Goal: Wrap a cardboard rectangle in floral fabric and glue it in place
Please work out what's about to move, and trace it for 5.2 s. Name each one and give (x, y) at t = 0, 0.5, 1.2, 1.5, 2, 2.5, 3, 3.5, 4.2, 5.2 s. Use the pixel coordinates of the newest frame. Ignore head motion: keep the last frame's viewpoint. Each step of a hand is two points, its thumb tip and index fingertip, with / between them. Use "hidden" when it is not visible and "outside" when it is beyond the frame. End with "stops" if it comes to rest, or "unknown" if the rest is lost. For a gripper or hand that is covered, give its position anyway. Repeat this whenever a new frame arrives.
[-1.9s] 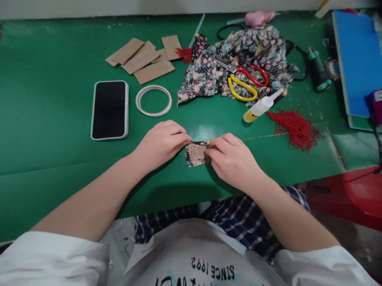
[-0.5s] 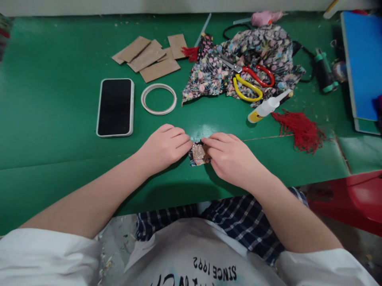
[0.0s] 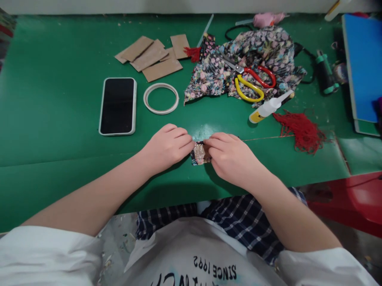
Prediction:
left hand: (193, 144)/(193, 146) (192, 145)/(192, 145) (184, 155)/(192, 148) (182, 147)/(188, 144) (190, 152)/(200, 146) (193, 151)/(198, 141) (186, 143)/(191, 134) (200, 165)/(202, 139) (194, 168)/(198, 162) (196, 161)/(196, 160)
right hand: (211, 154)/(207, 154) (211, 154)/(206, 155) (211, 155)/(206, 156) (210, 155)/(206, 155) (212, 154)/(207, 154) (212, 154)/(209, 155) (216, 150)/(211, 154) (226, 159)/(222, 133) (237, 161)/(233, 155) (216, 162)/(214, 154)

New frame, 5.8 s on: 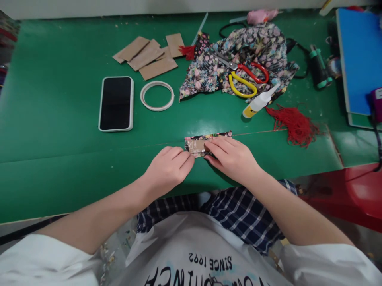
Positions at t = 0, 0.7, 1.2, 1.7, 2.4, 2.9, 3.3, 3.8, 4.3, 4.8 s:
left hand: (189, 162)/(192, 159) (190, 152)/(189, 153) (193, 162)/(188, 154) (191, 151)/(186, 152) (190, 149)/(183, 152) (189, 148)/(183, 152) (188, 147)/(180, 151) (199, 175)/(204, 161) (199, 174)/(203, 161) (188, 172)/(190, 152)
right hand: (210, 155)/(206, 145) (208, 151)/(207, 147) (208, 149)/(209, 148) (209, 148)/(208, 148) (212, 146)/(208, 146) (215, 152)/(204, 149) (216, 151)/(205, 148) (214, 151)/(205, 149) (212, 153)/(201, 147) (210, 154)/(197, 148)

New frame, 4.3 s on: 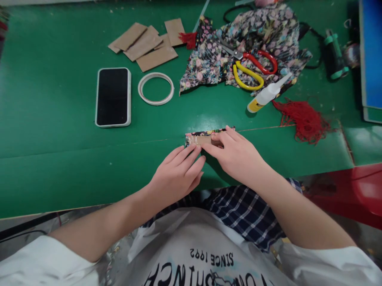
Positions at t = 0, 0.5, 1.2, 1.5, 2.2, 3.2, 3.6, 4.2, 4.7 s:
left hand: (200, 172)/(204, 158) (189, 169)/(191, 149) (178, 129)/(173, 130) (182, 114)/(172, 119) (197, 149)/(201, 130) (211, 185)/(207, 147) (205, 178)/(209, 153) (206, 173)/(209, 154) (206, 170)/(209, 153)
right hand: (214, 150)/(203, 144) (212, 151)/(198, 144) (244, 140)/(238, 130) (228, 155)/(229, 147) (226, 151)/(227, 148) (225, 149)/(219, 147) (223, 149)/(220, 143) (222, 148)/(219, 140) (221, 147)/(218, 145)

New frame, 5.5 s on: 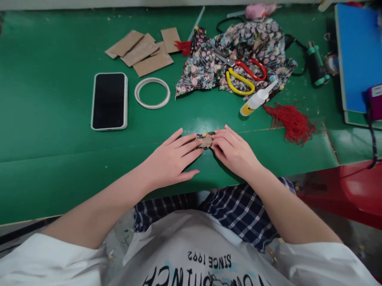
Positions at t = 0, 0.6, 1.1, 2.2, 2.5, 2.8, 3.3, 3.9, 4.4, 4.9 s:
left hand: (198, 169)/(203, 151) (200, 173)/(207, 149) (196, 171)/(203, 148) (200, 168)/(211, 149) (202, 167)/(209, 148) (200, 162)/(209, 141) (195, 161)/(204, 151) (192, 136)/(190, 119) (170, 116)/(175, 124) (157, 110)/(162, 112)
right hand: (216, 147)/(212, 146) (215, 145)/(212, 146) (215, 145)/(212, 147) (214, 146)/(212, 147) (214, 146)/(212, 147) (215, 145)/(213, 147) (211, 144)/(211, 143) (213, 141)/(210, 141) (227, 136)/(223, 132) (238, 131)/(237, 127)

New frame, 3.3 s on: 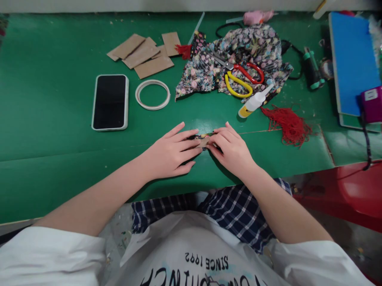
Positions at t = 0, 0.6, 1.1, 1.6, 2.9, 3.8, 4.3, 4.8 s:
left hand: (194, 161)/(203, 152) (191, 136)/(189, 120) (170, 118)/(175, 126) (157, 111)/(162, 113) (196, 154)/(207, 149) (200, 150)/(212, 144) (199, 151)/(212, 146) (198, 147)/(209, 143)
right hand: (209, 145)/(209, 144) (212, 142)/(209, 142) (225, 137)/(221, 133) (236, 132)/(235, 129) (218, 155)/(217, 147) (218, 148)/(215, 146) (216, 148)/(212, 149) (212, 148)/(211, 145)

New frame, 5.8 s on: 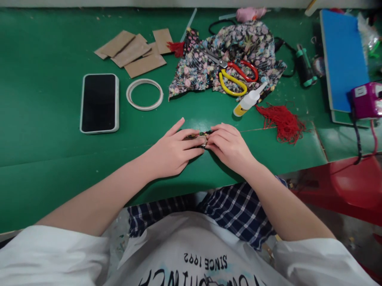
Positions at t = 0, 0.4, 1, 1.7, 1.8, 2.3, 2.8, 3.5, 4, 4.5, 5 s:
left hand: (194, 153)/(204, 153) (196, 153)/(207, 150) (194, 152)/(205, 148) (192, 150)/(203, 149) (192, 150)/(204, 149) (194, 150)/(203, 146) (200, 160)/(210, 152) (203, 164)/(212, 152) (204, 164)/(212, 151) (207, 164)/(213, 150) (208, 165)/(213, 149)
right hand: (208, 145)/(207, 146) (208, 144)/(208, 147) (210, 139)/(204, 140) (216, 143)/(205, 148) (217, 142)/(205, 148) (224, 142)/(214, 149) (223, 142)/(220, 140) (216, 144)/(217, 144) (216, 143)/(217, 144) (215, 142)/(216, 144) (222, 146)/(214, 148)

